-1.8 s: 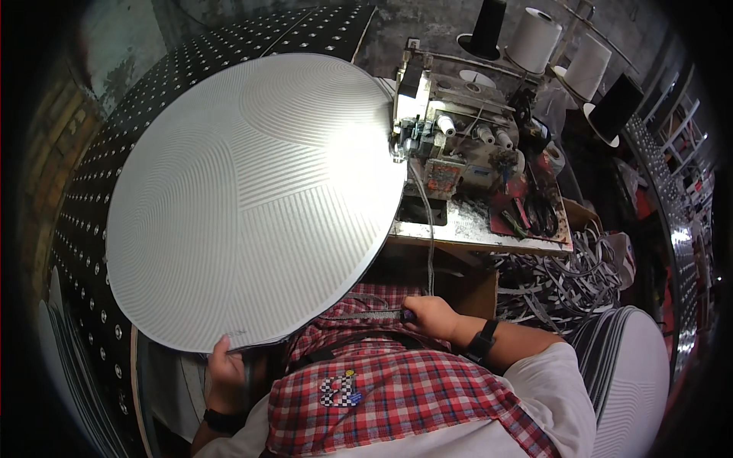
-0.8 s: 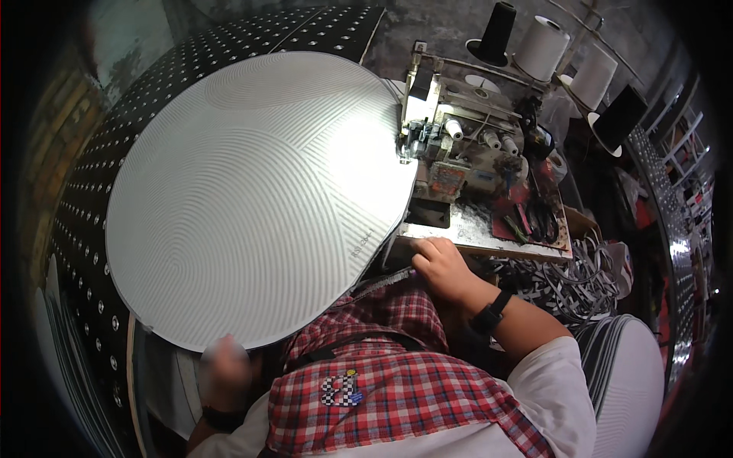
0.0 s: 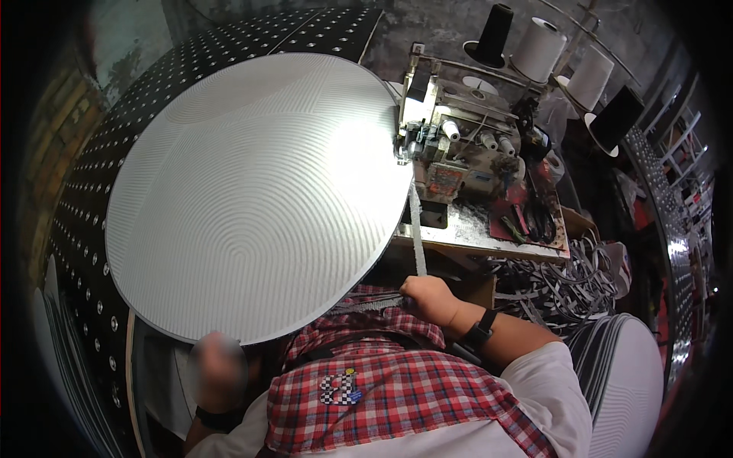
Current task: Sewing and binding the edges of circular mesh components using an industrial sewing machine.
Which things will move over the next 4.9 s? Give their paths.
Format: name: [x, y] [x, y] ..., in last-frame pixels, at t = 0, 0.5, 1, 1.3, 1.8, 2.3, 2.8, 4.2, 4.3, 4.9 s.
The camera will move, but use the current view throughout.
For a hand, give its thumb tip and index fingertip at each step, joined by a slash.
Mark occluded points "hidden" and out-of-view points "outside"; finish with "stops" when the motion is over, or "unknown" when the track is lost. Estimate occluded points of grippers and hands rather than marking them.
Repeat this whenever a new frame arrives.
round grey ribbed mat: [257, 195] [259, 190] [259, 190] [260, 191] [262, 190] [261, 192] [263, 193] [268, 182] [268, 182] [265, 175]
small dark lighter: [408, 302] [409, 320] [391, 300] [380, 262] [413, 202] [432, 231] [391, 249] [387, 218] [387, 218] [390, 194]
grey trimmed edge strip: [419, 258] [414, 286] [381, 284] [385, 284] [390, 263] [408, 248] [412, 240] [376, 279] [376, 279] [373, 261]
left hand: [224, 345]/[224, 332] [184, 315]/[196, 302] [242, 314]/[247, 306] [274, 305]/[285, 307] [305, 293]/[316, 305] [266, 314]/[277, 308] [281, 311]/[291, 309] [337, 258]/[343, 267] [338, 256]/[344, 265] [346, 232]/[352, 234]
right hand: [406, 303]/[403, 293] [398, 335]/[401, 319] [379, 317]/[382, 308] [361, 267]/[366, 267] [396, 195]/[398, 202] [418, 225]/[415, 228] [373, 249]/[374, 253] [367, 214]/[365, 221] [368, 213]/[366, 221] [375, 191]/[372, 198]

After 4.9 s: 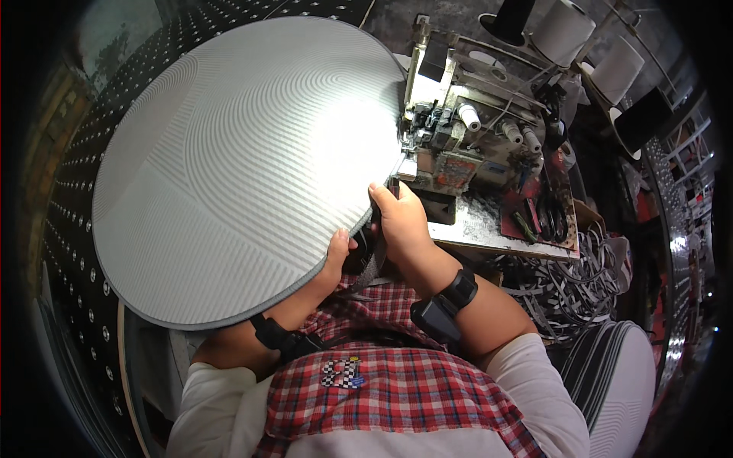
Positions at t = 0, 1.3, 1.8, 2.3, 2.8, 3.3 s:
round grey ribbed mat: [246, 167] [228, 121] [231, 104] [229, 97] [233, 93] [209, 90]
small dark lighter: [393, 187] hidden [444, 203] [379, 130] [380, 128] [359, 75]
grey trimmed edge strip: [372, 263] [659, 222] hidden hidden hidden hidden
left hand: [341, 232]/[349, 231] [345, 182]/[348, 169] [363, 110]/[363, 107] [360, 116]/[362, 111] [362, 114]/[364, 106] [343, 83]/[350, 78]
right hand: [375, 183]/[372, 191] [661, 241]/[661, 237] [441, 210]/[439, 202] [390, 118]/[372, 134] [383, 120]/[377, 127] [366, 77]/[369, 83]

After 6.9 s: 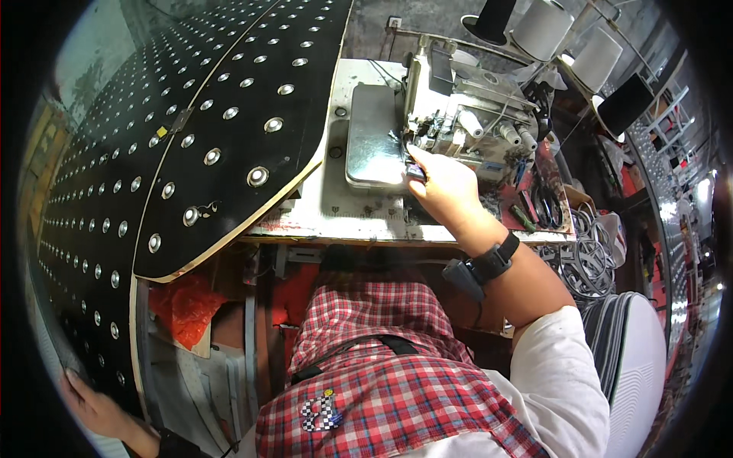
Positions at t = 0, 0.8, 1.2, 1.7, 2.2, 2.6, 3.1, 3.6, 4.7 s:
round grey ribbed mat: hidden [197, 286] [198, 300] [225, 254] [238, 223] [242, 220] [242, 220] [243, 218] [246, 216]
small dark lighter: [415, 172] [414, 162] [383, 252] [396, 263] [417, 213] [415, 220] [401, 252] [408, 256] [407, 256]
right hand: [411, 175]/[416, 151] [404, 172]/[419, 159] [366, 258]/[360, 263] [384, 225]/[366, 225] [399, 211]/[393, 214] [394, 219]/[394, 229] [380, 256]/[378, 263] [390, 261]/[386, 265] [389, 261]/[388, 269]

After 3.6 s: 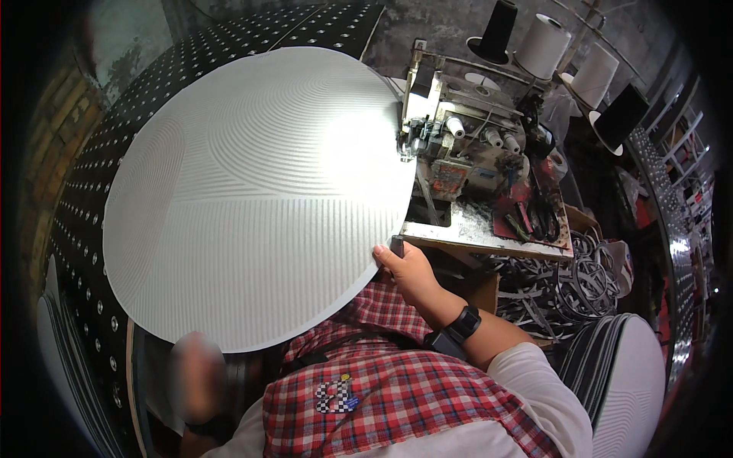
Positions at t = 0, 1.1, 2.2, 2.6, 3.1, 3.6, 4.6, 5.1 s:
small dark lighter: [396, 246] [395, 246] [436, 247] [426, 299] [418, 322] hidden hidden [444, 305]
grey trimmed edge strip: [426, 197] hidden [425, 211] [418, 269] [412, 285] [393, 306] [441, 285] [424, 304]
left hand: [190, 334]/[197, 320] [198, 331]/[201, 313] [212, 335]/[220, 320] [204, 330]/[212, 313] [203, 324]/[207, 310] [207, 328]/[210, 311] [210, 324]/[216, 311] [216, 326]/[219, 310]
right hand: [379, 248]/[376, 254] [377, 247]/[377, 257] [423, 239]/[424, 245] [413, 297]/[416, 307] [409, 324]/[418, 332] [413, 340]/[422, 340] [435, 347]/[441, 346] [449, 318]/[447, 306]

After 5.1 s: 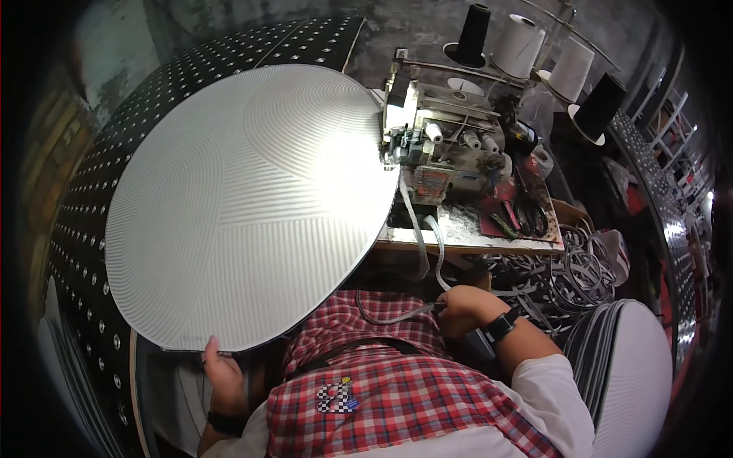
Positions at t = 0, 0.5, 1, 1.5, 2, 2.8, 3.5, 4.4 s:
round grey ribbed mat: [249, 206] [247, 209] [247, 212] [249, 208] [250, 205] [250, 199] [251, 200] [259, 142]
small dark lighter: [439, 307] [424, 310] [406, 313] [402, 329] [406, 307] [380, 300] [361, 256] hidden
grey trimmed edge strip: [418, 307] [406, 262] [417, 262] [416, 287] [385, 287] [394, 290] [352, 316] [335, 246]
left hand: [217, 339]/[219, 324] [224, 341]/[223, 326] [222, 358]/[223, 340] [218, 346]/[221, 330] [196, 338]/[201, 322] [221, 322]/[220, 306] [296, 292]/[310, 296] [268, 201]/[277, 201]
right hand: [444, 319]/[441, 307] [427, 247]/[423, 240] [410, 306]/[407, 300] [401, 339]/[401, 326] [412, 302]/[401, 296] [382, 310]/[375, 291] [339, 255]/[336, 258] [345, 197]/[348, 207]

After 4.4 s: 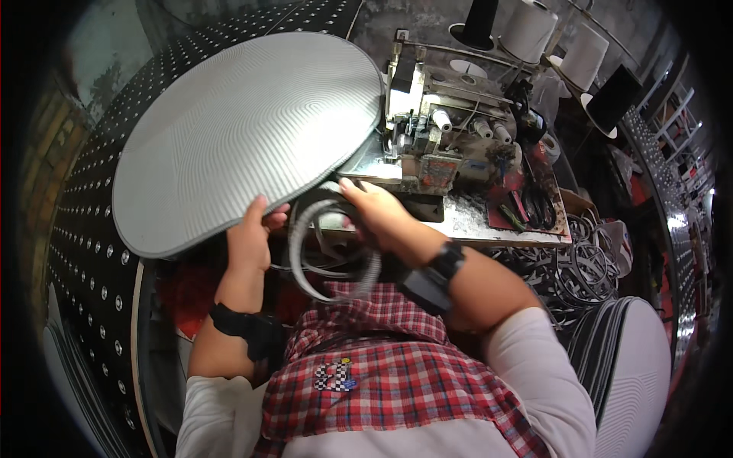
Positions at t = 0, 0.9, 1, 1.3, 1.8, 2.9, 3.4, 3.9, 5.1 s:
round grey ribbed mat: [246, 135] [225, 119] [234, 124] [233, 123] [229, 126] [222, 151] [610, 310] hidden [638, 378]
small dark lighter: hidden [439, 183] [381, 151] [353, 140] [351, 136] hidden hidden hidden [370, 197]
left hand: [259, 198]/[269, 198] [331, 121]/[331, 117] [338, 123]/[338, 124] [337, 126]/[340, 122] [337, 126]/[339, 125] [86, 275]/[86, 273] unknown
right hand: [341, 190]/[345, 201] [448, 189]/[453, 181] [382, 155]/[375, 163] [363, 125]/[344, 145] [361, 126]/[345, 139] [274, 43]/[274, 24] unknown

